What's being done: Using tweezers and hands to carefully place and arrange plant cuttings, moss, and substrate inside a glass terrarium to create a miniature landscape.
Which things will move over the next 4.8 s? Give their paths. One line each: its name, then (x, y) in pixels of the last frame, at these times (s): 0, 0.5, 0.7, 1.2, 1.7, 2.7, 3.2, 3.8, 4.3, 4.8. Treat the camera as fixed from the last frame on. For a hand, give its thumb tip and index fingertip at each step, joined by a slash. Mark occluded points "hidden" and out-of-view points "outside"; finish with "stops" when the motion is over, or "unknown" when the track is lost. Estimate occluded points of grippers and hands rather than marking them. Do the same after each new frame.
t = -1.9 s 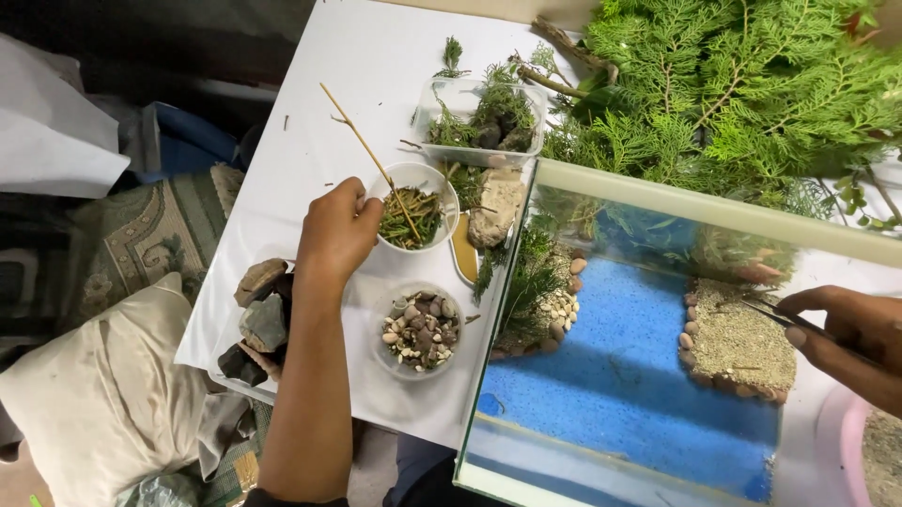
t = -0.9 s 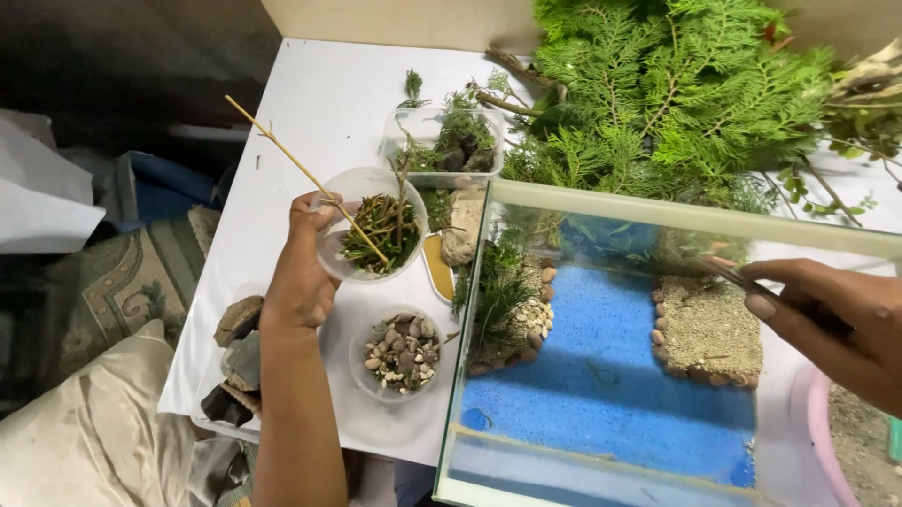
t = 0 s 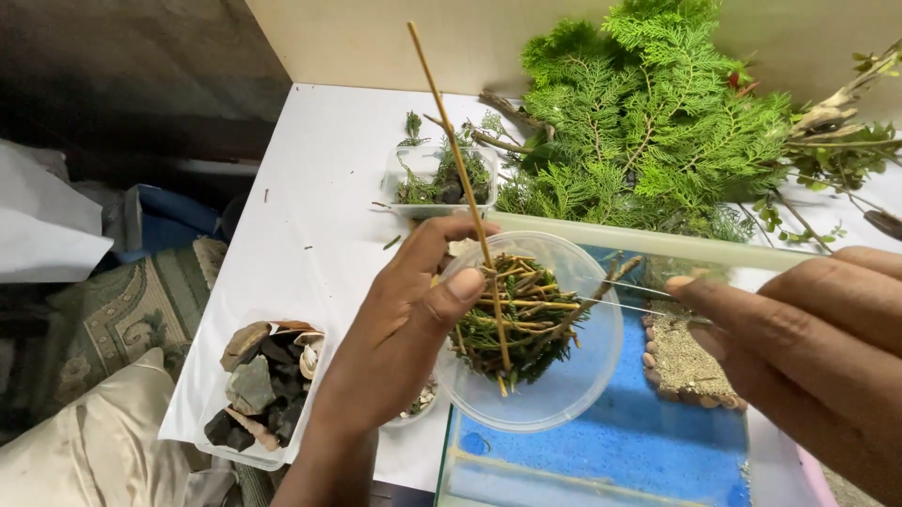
round clear plastic cup of twigs: (526, 331) (580, 351) (583, 356) (578, 355) (584, 351) (566, 330) (394, 259) (382, 281) (388, 288) (409, 280)
metal tweezers: (662, 301) hidden hidden hidden hidden (646, 294) (754, 278) (736, 290) (746, 307) (748, 315)
short brown twig piece: hidden hidden hidden hidden hidden hidden (683, 285) (672, 293) (682, 307) (684, 319)
left hand: (471, 268)/(502, 232) (540, 291)/(559, 258) (546, 298)/(568, 261) (542, 297)/(565, 261) (546, 291)/(567, 258) (515, 274)/(536, 241) (330, 236)/(369, 214) (347, 261)/(356, 262) (346, 286)/(360, 259) (363, 254)/(350, 226)
right hand: (702, 338)/(671, 274) (651, 312)/(623, 282) (650, 316)/(624, 286) (654, 311)/(630, 283) (681, 300)/(633, 276) (694, 328)/(666, 283) (821, 284)/(788, 255) (784, 300)/(751, 267) (794, 316)/(760, 279) (792, 321)/(761, 284)

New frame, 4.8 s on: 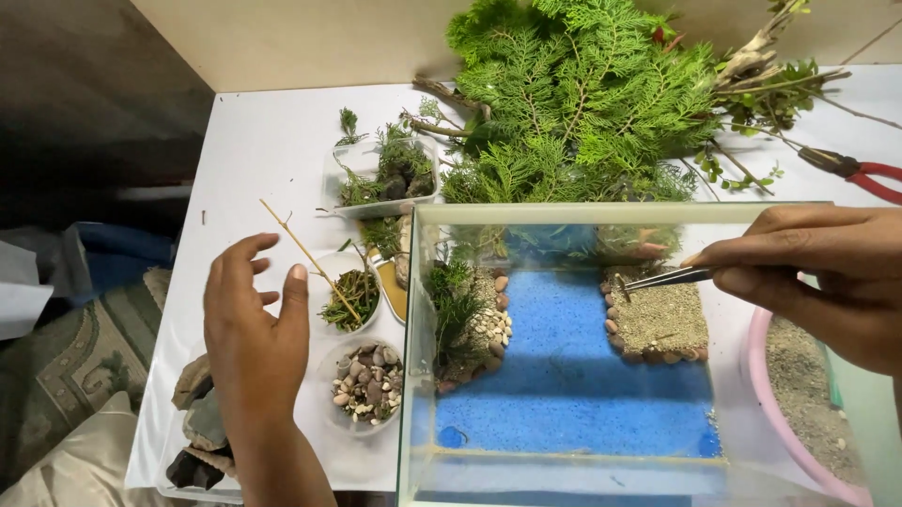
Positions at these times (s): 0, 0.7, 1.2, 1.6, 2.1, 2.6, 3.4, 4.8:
metal tweezers: (682, 276) (675, 315) (671, 312) (696, 287) (685, 313) (679, 316) (660, 332) (665, 319)
short brown twig piece: (623, 289) (619, 336) (614, 331) (601, 314) (607, 322) (609, 324) (606, 336) (641, 329)
left hand: (295, 270)/(276, 243) (607, 355)/(624, 333) (610, 346)/(615, 343) (593, 331)/(590, 330) (597, 338)/(597, 331) (598, 343)/(600, 335) (598, 340)/(595, 342) (581, 361)/(571, 344)
right hand: (723, 277)/(690, 243) (717, 309)/(682, 286) (708, 312)/(670, 289) (738, 297)/(709, 263) (733, 328)/(697, 289) (730, 331)/(691, 291) (699, 346)/(676, 310) (732, 305)/(724, 328)

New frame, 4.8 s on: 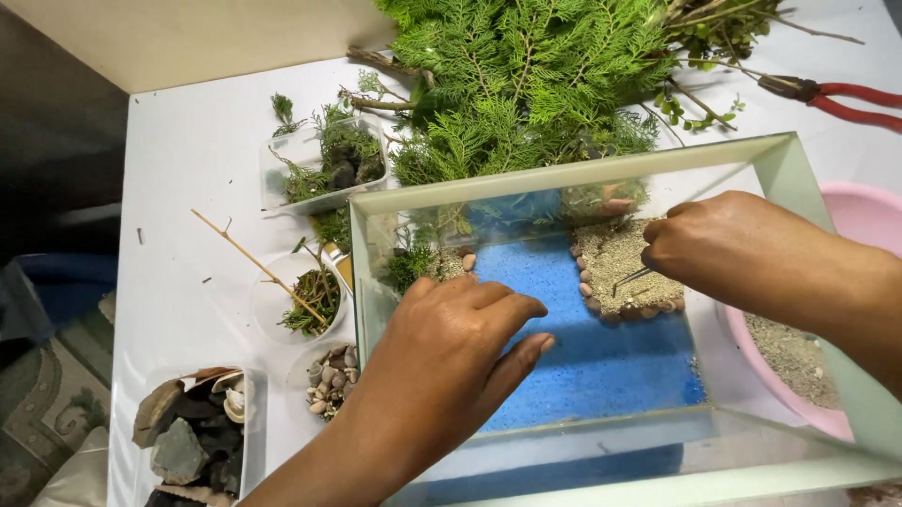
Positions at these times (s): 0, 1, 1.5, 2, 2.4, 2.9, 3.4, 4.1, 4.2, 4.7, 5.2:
left hand: (547, 341)/(536, 323) (543, 344)/(539, 320) (542, 358)/(532, 329) (539, 360)/(529, 329) stops
right hand: (702, 251)/(695, 277) (697, 278)/(685, 301) (687, 275)/(675, 296) (686, 280)/(675, 298) (683, 282)/(672, 298) (681, 282)/(669, 299) (682, 284)/(668, 298) (699, 290)/(683, 308) (697, 292)/(681, 308) (683, 293)/(670, 307) (678, 296)/(666, 309)

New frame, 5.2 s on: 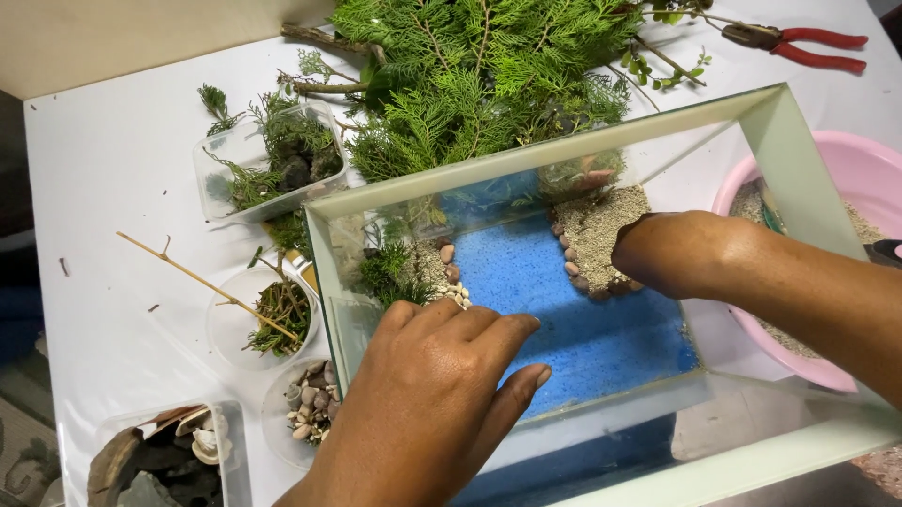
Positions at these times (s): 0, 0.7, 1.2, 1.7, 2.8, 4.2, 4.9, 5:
left hand: (543, 373)/(528, 332) (538, 371)/(525, 334) (539, 373)/(526, 335) (540, 372)/(526, 331) (540, 374)/(526, 338) (557, 285)/(558, 294) (546, 280)/(580, 260) (550, 282)/(578, 271)
right hand: (664, 268)/(653, 282) (674, 270)/(662, 283) (655, 272)/(646, 283) (649, 274)/(640, 283) (641, 274)/(636, 281) (715, 211)/(711, 233) (670, 217)/(673, 232) (671, 219)/(672, 232)

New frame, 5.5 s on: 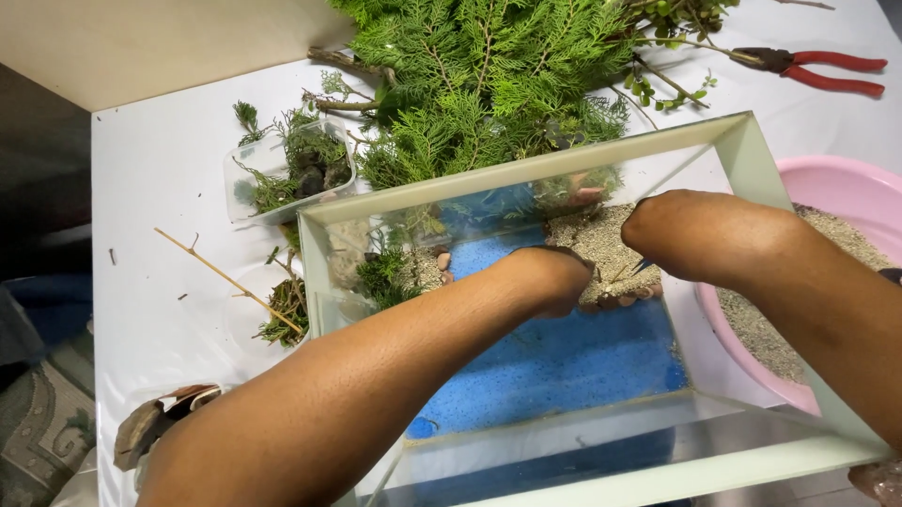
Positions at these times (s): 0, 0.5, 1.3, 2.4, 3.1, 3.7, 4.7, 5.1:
metal tweezers: (641, 265) (632, 264) (628, 265) hidden hidden (684, 226) (722, 205) (732, 199)
thin tan twig piece: (619, 272) (619, 272) hidden hidden hidden (620, 232) (644, 208) (656, 195)
left hand: (550, 293)/(585, 272) (553, 295)/(608, 268) (559, 296)/(575, 292) (586, 310)/(570, 285) (564, 281)/(564, 281) (624, 258)/(601, 274) (645, 229)/(635, 239) (655, 212)/(645, 222)
right hand: (677, 244)/(677, 260) (664, 244)/(665, 259) (665, 243)/(664, 259) (677, 248)/(660, 266) (659, 248)/(632, 266) (706, 232)/(683, 220) (758, 218)/(725, 195) (768, 215)/(740, 190)

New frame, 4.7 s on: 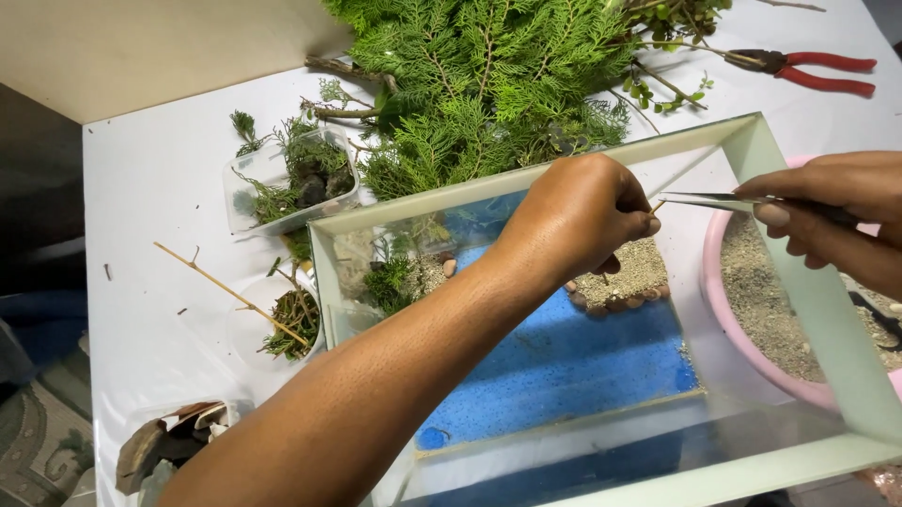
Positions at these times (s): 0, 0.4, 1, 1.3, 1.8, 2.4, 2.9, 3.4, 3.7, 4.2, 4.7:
metal tweezers: (733, 201) (743, 196) (742, 197) (744, 200) (689, 257) hidden hidden hidden hidden hidden hidden
thin tan twig piece: (657, 207) (667, 193) (668, 197) (668, 201) (634, 264) (626, 274) (627, 281) stops
left hand: (658, 228)/(648, 239) (669, 211)/(659, 221) (669, 216)/(658, 225) (671, 218)/(659, 228) (596, 230)/(626, 205) (547, 235)/(563, 239) (549, 250)/(568, 235) (549, 256)/(569, 235) (550, 255)/(568, 238) (552, 267)/(570, 238) (549, 260)/(568, 238)
right hand: (770, 214)/(735, 192) (780, 211)/(750, 186) (789, 210)/(752, 187) (792, 211)/(752, 193) (774, 268)/(728, 259) (702, 277)/(693, 300) stops

